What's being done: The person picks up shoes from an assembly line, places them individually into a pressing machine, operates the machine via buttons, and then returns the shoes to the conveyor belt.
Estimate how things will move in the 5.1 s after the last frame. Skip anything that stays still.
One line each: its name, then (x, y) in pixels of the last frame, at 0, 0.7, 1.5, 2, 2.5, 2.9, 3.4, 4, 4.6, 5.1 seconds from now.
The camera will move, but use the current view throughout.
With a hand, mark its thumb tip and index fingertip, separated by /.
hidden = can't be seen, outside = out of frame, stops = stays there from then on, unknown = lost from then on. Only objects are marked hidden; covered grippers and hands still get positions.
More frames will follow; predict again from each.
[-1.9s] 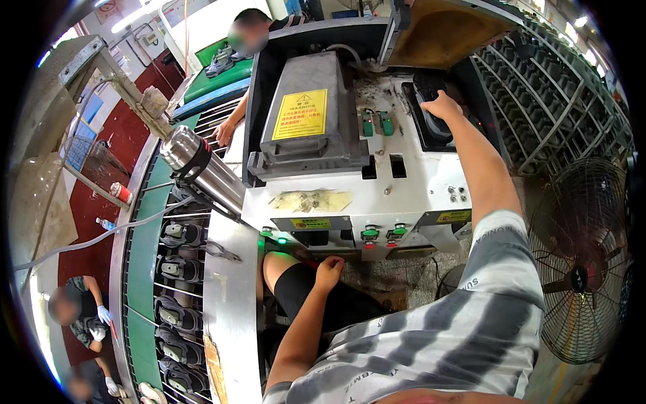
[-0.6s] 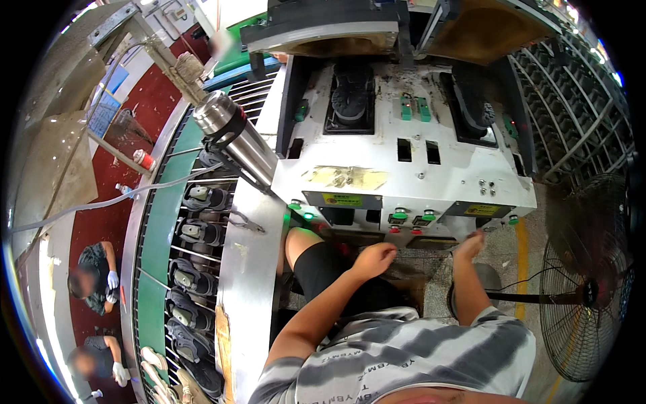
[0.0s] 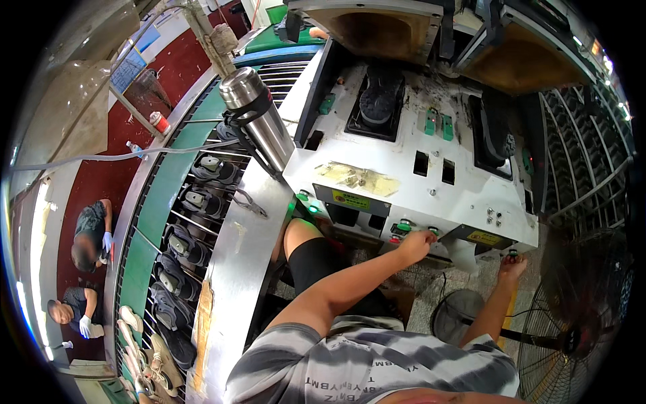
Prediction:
gray sneaker on green last: (380, 96) (374, 90) (408, 83) (197, 319) outside (208, 398) (176, 343) (164, 318) (158, 304) (166, 308)
gray sneaker on green last: (179, 343) (179, 343) (179, 343) (179, 343) (181, 339) (174, 335) (254, 296) (309, 273) (309, 268) (381, 113)
left hand: (429, 244)/(431, 242) (248, 288)/(251, 285) (262, 282)/(259, 277) (213, 359)/(206, 330) outside outside (176, 342)/(173, 342) (171, 317)/(166, 323) (175, 309)/(168, 314) (229, 304)/(227, 300)
right hand: (525, 257)/(517, 261) (361, 100)/(375, 78) (403, 67)/(428, 51) (211, 326)/(196, 289) (175, 335)/(189, 308) (169, 320)/(174, 324) (298, 279)/(285, 254) (349, 261)/(339, 248) (355, 268)/(346, 240) (406, 111)/(423, 98)

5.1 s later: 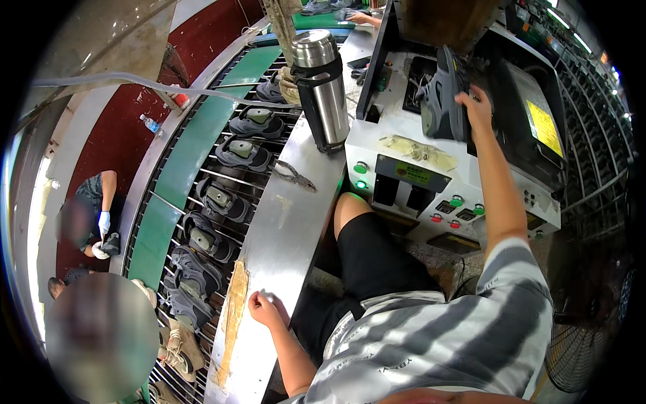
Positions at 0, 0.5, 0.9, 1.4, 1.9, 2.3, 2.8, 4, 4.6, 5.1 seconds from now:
gray sneaker on green last: hidden hidden hidden (532, 133) (516, 132) (513, 123) (542, 146) (235, 375) (229, 365) (229, 365)
gray sneaker on green last: (187, 303) (187, 303) (187, 303) (187, 303) (187, 303) (187, 303) (187, 303) (187, 303) (189, 286) (189, 281)
gray sneaker on green last: (445, 95) (425, 80) (422, 82) (436, 83) (436, 83) hidden hidden hidden hidden hidden
left hand: (260, 297)/(257, 293) (260, 299)/(260, 296) (258, 298)/(257, 295) (349, 197)/(345, 191) (299, 242)/(301, 240) (271, 294)/(272, 294) (292, 279)/(292, 277) (251, 377)/(244, 374) (192, 290)/(188, 293) (195, 278)/(183, 285)
right hand: (459, 97)/(469, 87) (419, 69)/(443, 64) (415, 70)/(437, 64) (480, 153)/(484, 147) (518, 120)/(532, 116) (511, 110)/(525, 107) (518, 154)/(535, 156) (283, 285)/(278, 278) (301, 288)/(298, 286) (251, 288)/(240, 272)

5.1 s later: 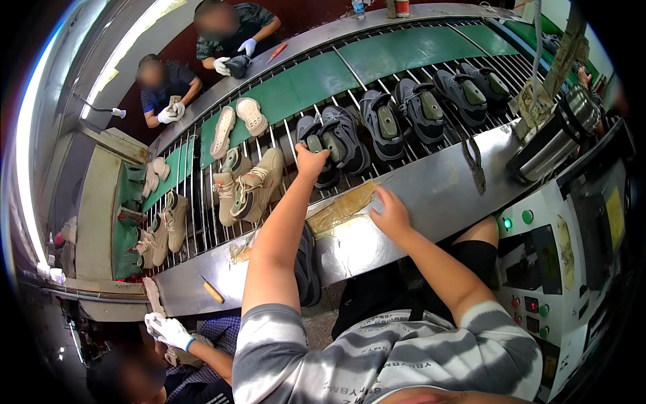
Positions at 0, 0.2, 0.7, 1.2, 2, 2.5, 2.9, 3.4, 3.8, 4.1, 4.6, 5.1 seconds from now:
gray sneaker on green last: (307, 265) (307, 265) (307, 265) (287, 263) (283, 233) (286, 242) (286, 242) (286, 242) (286, 242) (286, 242) (285, 220) (296, 164)
gray sneaker on green last: (316, 149) (315, 148) (322, 149) (339, 141) stops
gray sneaker on green last: (344, 140) (340, 137) (354, 132) (370, 125) stops
left hand: (327, 152)/(307, 147) (331, 156)/(310, 147) (334, 161)/(330, 151) (306, 302)/(275, 285) (298, 260)/(272, 246) (249, 268)/(247, 264) (266, 245)/(263, 265) (253, 259)/(248, 268) (251, 273)/(250, 286) (257, 273)/(260, 287) (291, 247)/(275, 239) (308, 182)/(284, 176)
right hand: (372, 209)/(377, 189) (345, 169)/(357, 139) (368, 167)/(375, 148) (405, 202)/(404, 191) (396, 203)/(394, 202) (392, 203)/(391, 202) stops

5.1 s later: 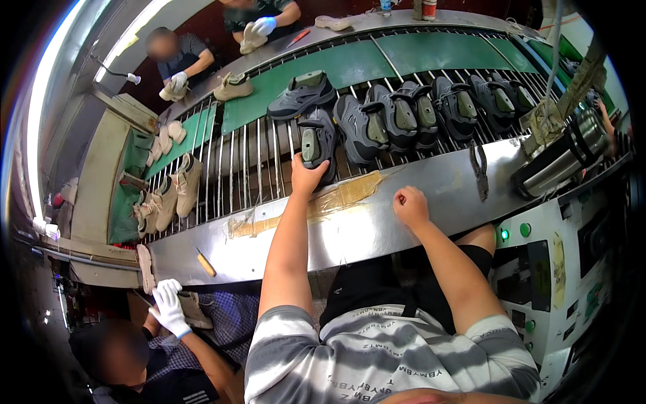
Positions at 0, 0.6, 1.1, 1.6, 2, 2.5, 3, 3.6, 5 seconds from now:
gray sneaker on green last: (317, 144) (367, 133) stops
gray sneaker on green last: (302, 97) (303, 86) (301, 89) (390, 162) (536, 353) (583, 365) (591, 336) (592, 340) hidden
left hand: (327, 164)/(303, 154) (289, 97)/(280, 95) (265, 85)/(276, 85) (265, 87)/(273, 142) (526, 270)/(511, 297) (493, 274)/(492, 275) (474, 250)/(475, 253) (509, 340)/(507, 337) (420, 224)/(418, 224)
right hand: (399, 198)/(400, 199) (383, 214)/(385, 206) (382, 214)/(384, 208) (407, 187)/(381, 183) (526, 331)/(517, 308) unknown

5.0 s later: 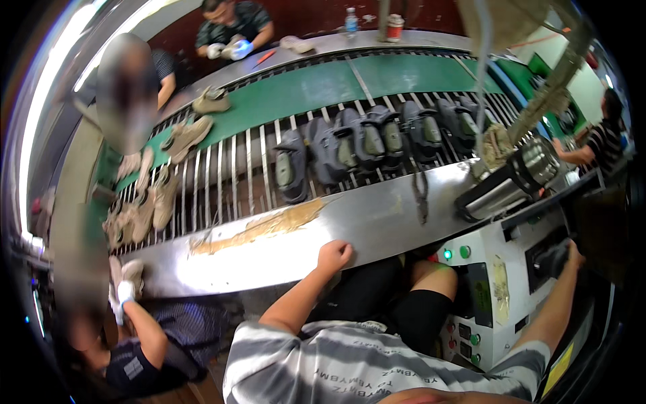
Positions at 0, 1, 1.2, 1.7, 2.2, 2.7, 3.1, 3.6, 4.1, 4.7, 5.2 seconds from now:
gray sneaker on green last: (553, 258) (306, 237) (260, 196) (266, 165) (275, 161) stops
beige sneaker: (189, 137) (189, 137) (189, 137) (189, 137) (192, 129) (193, 129) (201, 134) (240, 235) (497, 301) (560, 262) (572, 272)
left hand: (349, 246)/(348, 246) (287, 257)/(300, 247) (247, 208)/(249, 194) (270, 160)/(260, 152) (187, 140)/(173, 132) (189, 145)/(180, 134) (202, 145)/(194, 139) (216, 248)/(229, 236) (391, 266)/(395, 264) (354, 233)/(354, 234) (358, 226)/(358, 226)
right hand: (570, 240)/(575, 244) (368, 290)/(368, 271) (354, 294)/(354, 287) (265, 234)/(268, 230) (262, 232)/(267, 231) (259, 230)/(265, 230) (261, 232)/(265, 230) (261, 223)/(270, 205) (477, 289)/(503, 274) (561, 249)/(576, 264) (547, 260)/(557, 264)

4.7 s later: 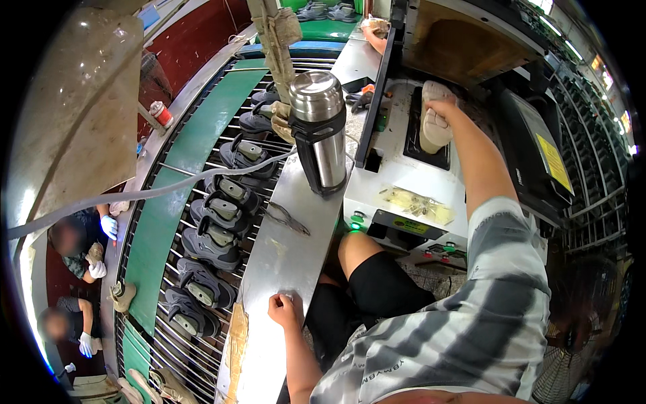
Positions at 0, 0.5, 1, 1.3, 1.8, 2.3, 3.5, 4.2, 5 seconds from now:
gray sneaker on green last: hidden hidden hidden (523, 171) (548, 174) (466, 225) (207, 354) (182, 330) (186, 332)
beige sneaker: (436, 117) (449, 119) (490, 141) (490, 141) hidden hidden hidden hidden hidden
left hand: (281, 295)/(282, 296) (277, 290)/(278, 288) (350, 221)/(346, 216) (303, 269)/(306, 269) (276, 305)/(279, 304) (368, 323)/(359, 282) (206, 363)/(192, 356) (197, 336)/(186, 343) (170, 339)/(161, 328)
right hand: (428, 102)/(455, 92) (425, 129)/(437, 117) (516, 185)/(529, 173) (521, 167)/(533, 156) (529, 196)/(551, 197) (463, 254)/(461, 230) (288, 320)/(286, 313) (271, 308)/(271, 306) (277, 310)/(279, 307)

